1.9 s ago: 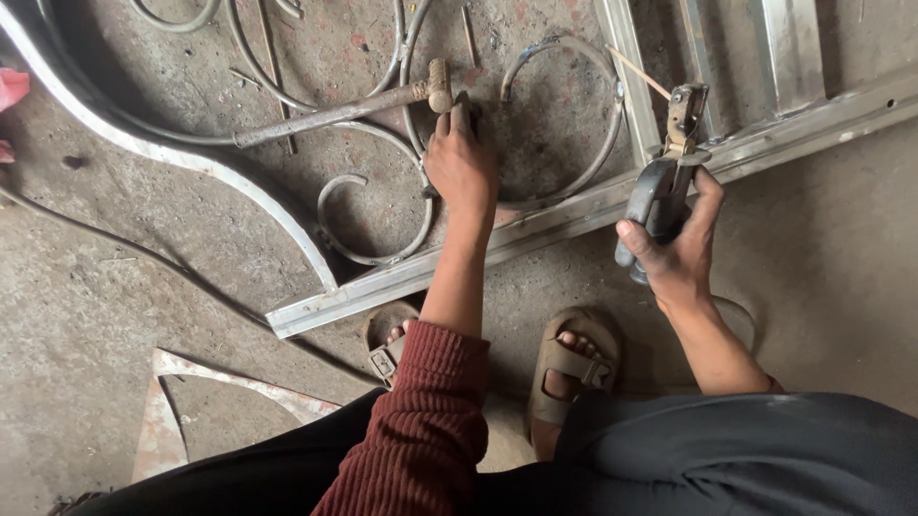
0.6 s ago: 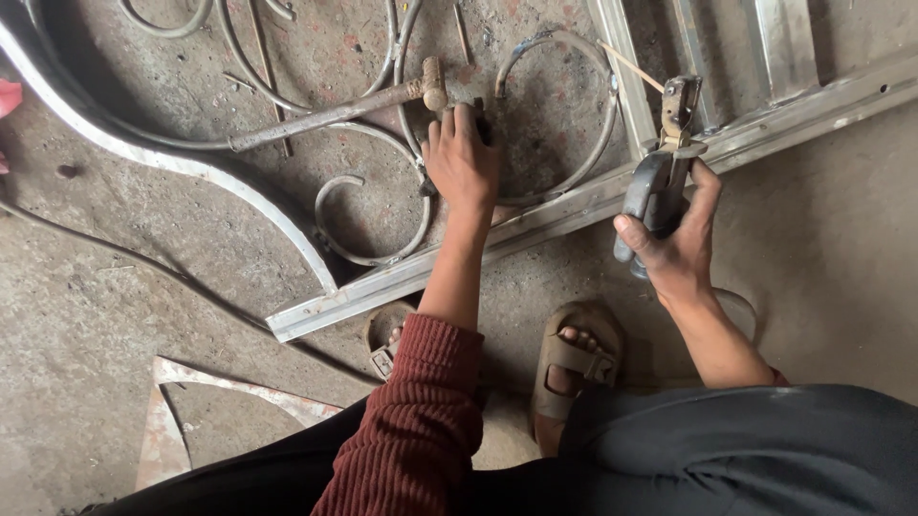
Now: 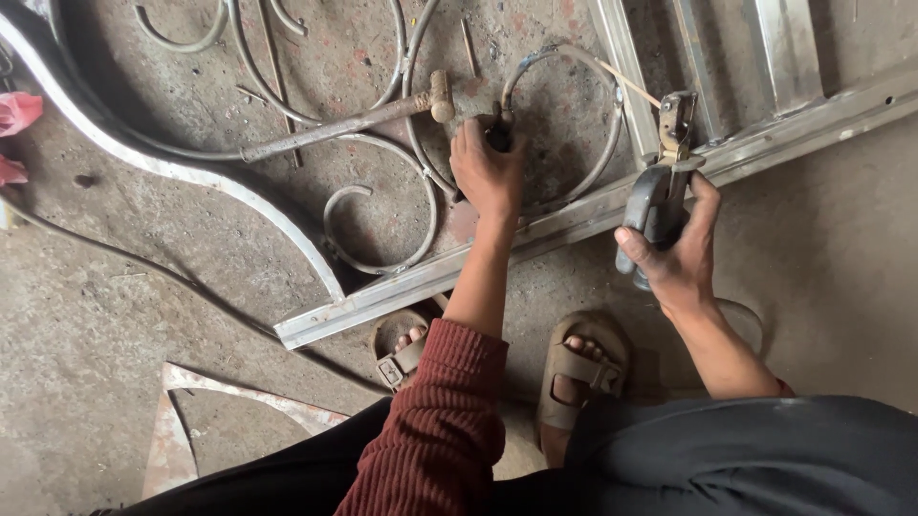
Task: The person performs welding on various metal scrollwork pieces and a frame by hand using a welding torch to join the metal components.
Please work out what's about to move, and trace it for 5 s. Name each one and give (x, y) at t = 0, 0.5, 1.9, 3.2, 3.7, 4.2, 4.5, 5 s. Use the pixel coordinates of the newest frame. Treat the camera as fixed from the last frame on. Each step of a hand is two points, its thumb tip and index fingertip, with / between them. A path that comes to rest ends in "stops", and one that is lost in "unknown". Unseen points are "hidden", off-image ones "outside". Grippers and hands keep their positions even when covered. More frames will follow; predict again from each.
welding electrode holder: (661, 192) (657, 193) (615, 197) (610, 196) (633, 181) (625, 191) (615, 195) (610, 199)
right hand: (622, 236)/(674, 173) (618, 235)/(670, 172) (598, 235)/(621, 174) (594, 233)/(613, 175) (609, 225)/(645, 158) (604, 234)/(638, 168) (597, 239)/(623, 177) (591, 240)/(615, 175)

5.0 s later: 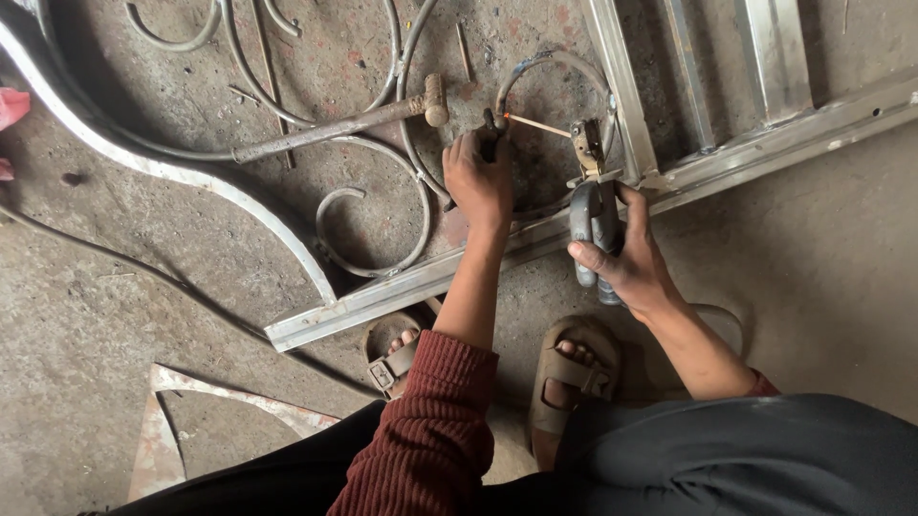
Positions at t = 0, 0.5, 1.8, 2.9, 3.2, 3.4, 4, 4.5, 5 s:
welding electrode holder: (594, 211) (594, 208) (604, 206) (591, 210) (589, 210) (589, 210) (603, 209) (602, 209) (613, 211)
small metal ball: (499, 123) hidden (502, 122) hidden hidden hidden (504, 125) (504, 126) (513, 141)
right hand: (575, 250)/(600, 188) (575, 249)/(602, 188) (581, 248)/(612, 182) (567, 249)/(597, 185) (568, 252)/(598, 189) (567, 253)/(599, 189) (575, 250)/(616, 183) (577, 252)/(616, 187) (591, 254)/(629, 190)

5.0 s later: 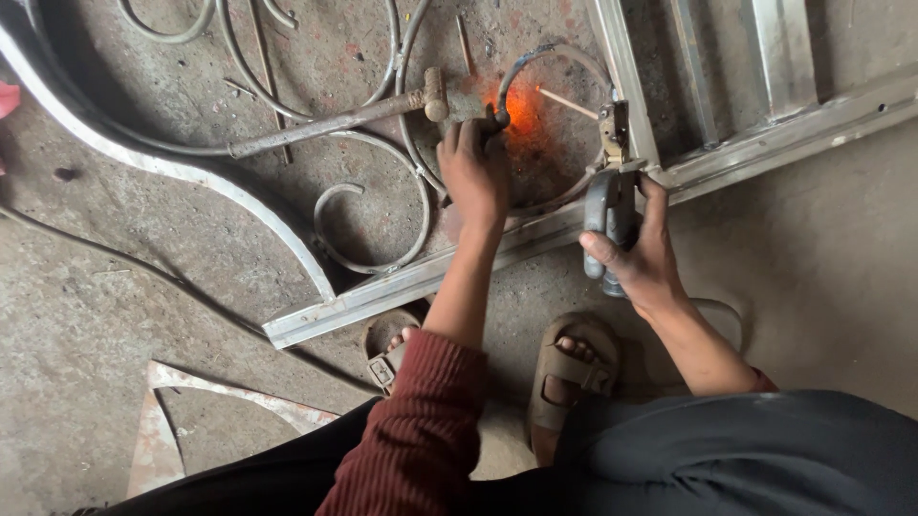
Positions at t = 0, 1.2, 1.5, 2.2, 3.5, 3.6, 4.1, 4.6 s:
welding electrode holder: (611, 199) (573, 272) (551, 275) (547, 265) (540, 243) (540, 245) (542, 244) (542, 236)
dark rag: (483, 129) (547, 367) (539, 385) (539, 378) (534, 362) (534, 365) (537, 357) (535, 352)
left hand: (492, 140)/(489, 125) (543, 297)/(551, 298) (545, 320)/(569, 312) (531, 302)/(560, 287) (522, 288)/(554, 274) (523, 286)/(557, 275) (525, 275)/(558, 276) (520, 278)/(556, 269)
right hand: (589, 242)/(626, 178) (546, 346)/(602, 233) (538, 345)/(590, 234) (545, 337)/(584, 224) (531, 313)/(574, 202) (539, 309)/(576, 202) (536, 307)/(567, 202) (532, 305)/(574, 196)

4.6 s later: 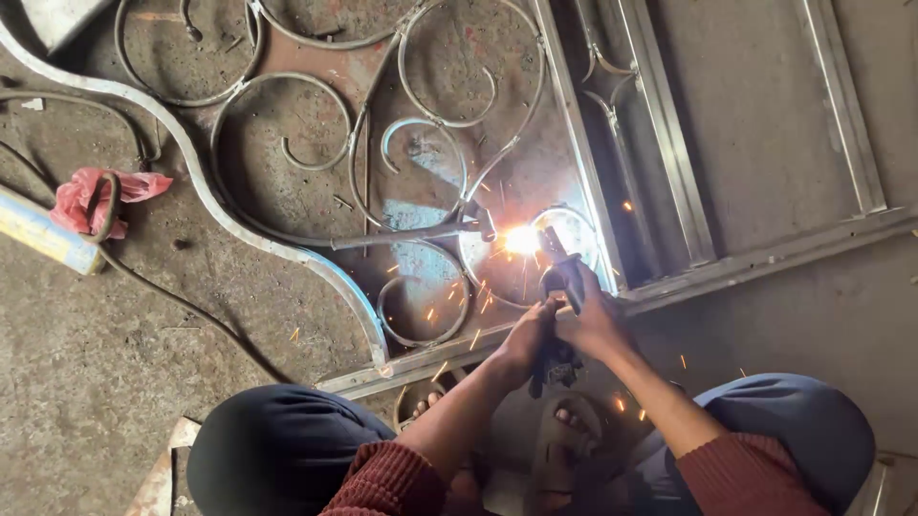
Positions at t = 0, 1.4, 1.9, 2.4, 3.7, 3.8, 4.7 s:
welding electrode holder: (564, 278) (598, 278) (636, 273) (646, 254) (614, 243) (606, 245) (640, 245)
metal hammer: (419, 234) (419, 234) (419, 234) (419, 234) (419, 252) (403, 249) (253, 416)
dark rag: (554, 364) (567, 372) (569, 388) (560, 387) hidden hidden hidden
left hand: (550, 301)/(568, 305) (560, 308)/(599, 347) (574, 376)/(564, 340) (568, 388)/(553, 350) (430, 235)/(430, 228) (406, 237)/(415, 226) (251, 389)/(239, 377)
right hand: (554, 326)/(583, 257) (569, 312)/(613, 258) (591, 300)/(648, 250) (612, 276)/(661, 229) (582, 258)/(622, 209) (580, 258)/(620, 210) (612, 247)/(659, 215)

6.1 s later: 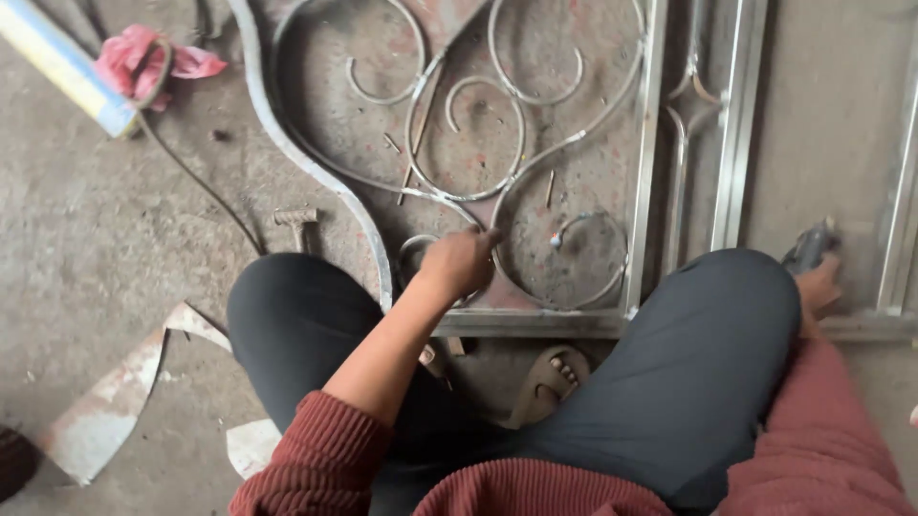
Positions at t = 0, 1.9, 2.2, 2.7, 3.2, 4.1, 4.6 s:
welding electrode holder: (810, 248) hidden (772, 212) stops
dark rag: hidden hidden (469, 282) (441, 265) (472, 275) (482, 271) (483, 271)
small metal ball: hidden (562, 155) (527, 198) (485, 249) (472, 252) stops
right hand: (768, 251)/(805, 240) (543, 173)/(542, 153) (466, 265)/(453, 251) (481, 257)/(477, 244) (471, 257)/(471, 247) (468, 250)/(464, 244) (473, 250)/(477, 244)

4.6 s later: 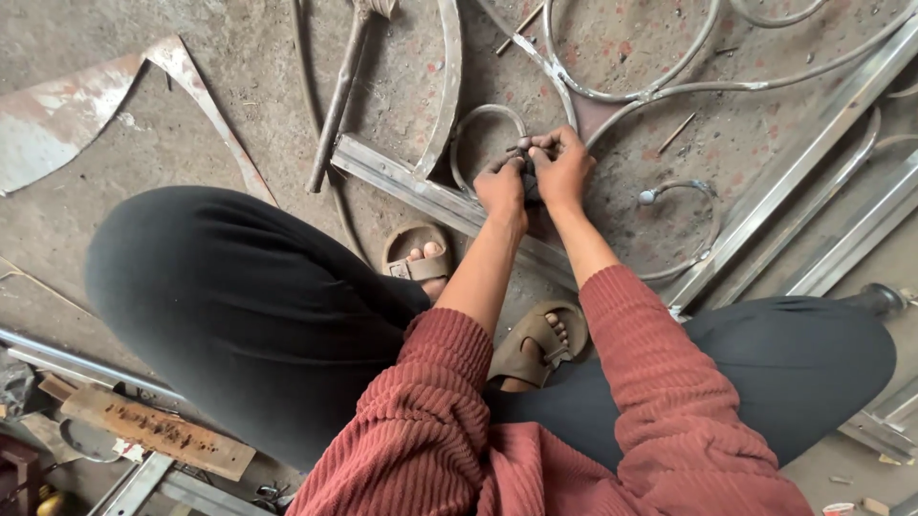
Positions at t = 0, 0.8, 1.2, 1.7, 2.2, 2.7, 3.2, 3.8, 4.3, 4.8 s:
welding electrode holder: (875, 301) (875, 301) (875, 301) (864, 308) (904, 291) (644, 198) (589, 198) (583, 201) (586, 199) (594, 192)
dark rag: (528, 181) (537, 185) (543, 187) (548, 185) (544, 187) (551, 189) (548, 187) (539, 176) stops
left hand: (518, 159)/(521, 152) (528, 162)/(525, 152) (527, 162)/(523, 152) (531, 163)/(526, 155) (529, 167)/(524, 159) (536, 165)/(531, 156) stops
right hand: (533, 149)/(544, 145) (558, 135)/(565, 126) (903, 157)/outside (823, 298)/(829, 318) (849, 276)/(864, 286) (663, 214)/(653, 185) (555, 244)/(631, 170) (547, 248)/(620, 179) (553, 242)/(613, 176) (561, 232)/(622, 173)

